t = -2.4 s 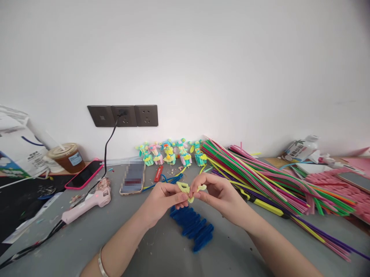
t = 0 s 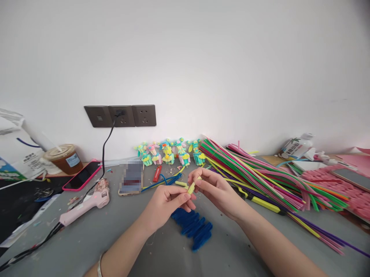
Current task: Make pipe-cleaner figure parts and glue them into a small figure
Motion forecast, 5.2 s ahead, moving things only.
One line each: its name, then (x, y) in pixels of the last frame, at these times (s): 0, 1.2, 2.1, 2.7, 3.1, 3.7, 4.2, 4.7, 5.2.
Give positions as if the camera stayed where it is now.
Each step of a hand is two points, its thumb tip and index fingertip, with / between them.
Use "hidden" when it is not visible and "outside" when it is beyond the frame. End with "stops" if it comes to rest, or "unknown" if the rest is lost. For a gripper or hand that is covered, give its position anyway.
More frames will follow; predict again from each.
folded yellow pipe-cleaner piece: (192, 187) (189, 187) (186, 184) (184, 190) (186, 186) (186, 189) (185, 186) stops
blue pipe cleaner: (164, 178) (164, 178) (164, 178) (164, 178) (164, 178) (164, 178) (164, 178) (169, 189) (169, 191)
left hand: (192, 193)/(195, 204) (189, 191)/(195, 199) (185, 186)/(189, 184) (186, 192)/(188, 190) (186, 191)/(188, 194) (183, 189)/(186, 194) (180, 188)/(182, 190) (163, 181)/(167, 176) (162, 182)/(167, 183)
right hand: (196, 178)/(197, 185) (189, 185)/(187, 191) (188, 184)/(184, 194) (188, 184)/(190, 189) (188, 188)/(191, 192) (188, 190)/(188, 192) (185, 187)/(188, 192) (190, 182)/(191, 185) (194, 178)/(190, 178)

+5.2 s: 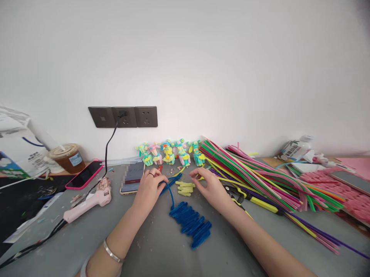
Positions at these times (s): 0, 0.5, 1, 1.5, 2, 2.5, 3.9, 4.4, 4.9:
blue pipe cleaner: (170, 190) (185, 174) (187, 205) (197, 209) (207, 182) (194, 181) (199, 175) (199, 180) (191, 188)
left hand: (163, 182)/(167, 183) (171, 179)/(175, 178) (184, 187)/(185, 188) (182, 181)/(178, 186) (182, 180)/(180, 181) (195, 203)/(192, 212) (189, 187)/(186, 189) (182, 181)/(180, 187) (194, 203)/(189, 207)
right hand: (194, 178)/(191, 178) (188, 180)/(185, 176) (190, 179)/(189, 181) (185, 189)/(184, 183) (189, 187)/(189, 188) (191, 185)/(190, 192) (197, 176)/(198, 175) (194, 181)/(194, 182) (189, 190)/(191, 191)

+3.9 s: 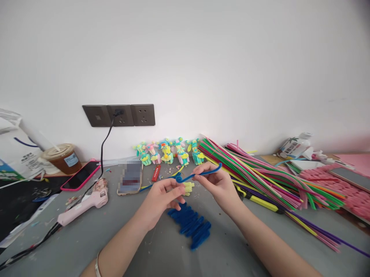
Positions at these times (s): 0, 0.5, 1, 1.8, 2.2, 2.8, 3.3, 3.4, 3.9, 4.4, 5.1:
blue pipe cleaner: (198, 175) (197, 179) (189, 187) (191, 181) (187, 192) (187, 185) (190, 212) (188, 205) (188, 193) (190, 191) (187, 191)
left hand: (187, 187)/(184, 189) (180, 181)/(178, 187) (192, 204)/(188, 207) (184, 184)/(181, 189) (195, 207)/(191, 210) (181, 181)/(179, 186) (198, 225)/(190, 231) (196, 217)/(189, 222) (190, 193)/(185, 202) stops
right hand: (195, 175)/(196, 175) (192, 181)/(192, 182) (187, 190)/(189, 191) (192, 180)/(191, 181) (189, 196)/(189, 196) (188, 188)/(190, 190) (191, 210)/(191, 211) (190, 203)/(190, 203) (192, 186)/(192, 189) (188, 197)/(188, 194) (191, 186)/(190, 189)

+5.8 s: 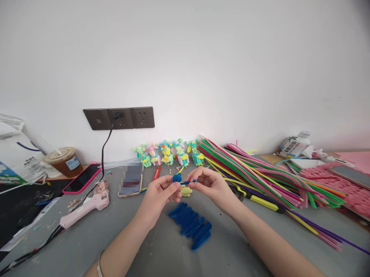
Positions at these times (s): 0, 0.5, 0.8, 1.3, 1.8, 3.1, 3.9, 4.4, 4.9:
blue pipe cleaner: (180, 180) (184, 190) (188, 205) (184, 195) (183, 193) (187, 195) (183, 187) (183, 186) (184, 189)
left hand: (181, 182)/(180, 181) (190, 193)/(181, 201) (196, 216)/(187, 221) (190, 199)/(180, 206) (187, 197)/(182, 203) (188, 197)/(181, 198) (183, 184)/(181, 191) stops
right hand: (189, 183)/(194, 183) (192, 181)/(194, 183) (187, 203)/(187, 201) (186, 199)/(184, 192) (183, 195)/(187, 196) (186, 192)/(190, 195) (185, 185)/(190, 191) (186, 184)/(189, 191) (184, 189)/(191, 194)

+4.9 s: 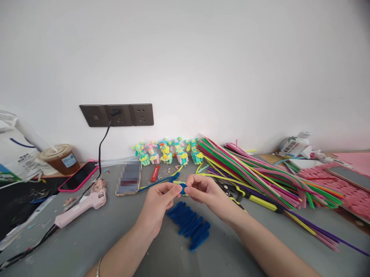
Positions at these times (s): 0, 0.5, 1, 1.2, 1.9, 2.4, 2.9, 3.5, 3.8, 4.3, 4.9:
blue pipe cleaner: (183, 189) (183, 189) (183, 187) (182, 184) (187, 197) (185, 193) (182, 187) (192, 195) stops
blue pipe cleaner: (158, 182) (158, 182) (158, 182) (158, 182) (158, 182) (158, 182) (158, 182) (158, 182) (163, 180) (173, 171) (197, 174)
left hand: (183, 184)/(181, 192) (183, 185)/(179, 193) (183, 185)/(181, 193) (173, 175)/(178, 183) (187, 197)/(183, 203) (183, 192)/(181, 197) (182, 183)/(181, 191) (165, 180)/(168, 180) (158, 184)/(160, 180) (165, 177)/(166, 182) (188, 192)/(187, 199)
right hand: (183, 189)/(190, 193) (187, 189)/(188, 193) (185, 186)/(188, 190) (186, 184)/(189, 188) (186, 190)/(187, 194) (184, 193)/(188, 194) (184, 186)/(186, 190) (190, 195)/(196, 194) (193, 182)/(201, 188) (188, 178)/(189, 181) (203, 163)/(198, 170)

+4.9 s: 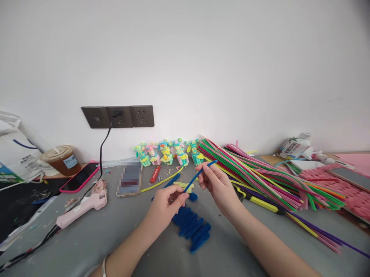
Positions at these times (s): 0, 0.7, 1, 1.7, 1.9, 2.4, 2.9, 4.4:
blue pipe cleaner: (198, 175) (187, 176) (190, 177) (198, 169) (198, 169) (201, 167) (203, 169) (200, 171)
left hand: (188, 193)/(187, 200) (171, 176)/(173, 177) (175, 179)/(174, 179) (181, 190)/(183, 193) (186, 194)/(185, 196) (182, 185)/(180, 189) (181, 182)/(180, 188) (186, 193)/(185, 196)
right hand: (203, 164)/(198, 171) (198, 167)/(193, 172) (194, 173)/(194, 178) (194, 171)/(190, 182) (195, 171)/(191, 182) (194, 172)/(190, 179) (194, 172)/(188, 179) (191, 174)/(190, 184)

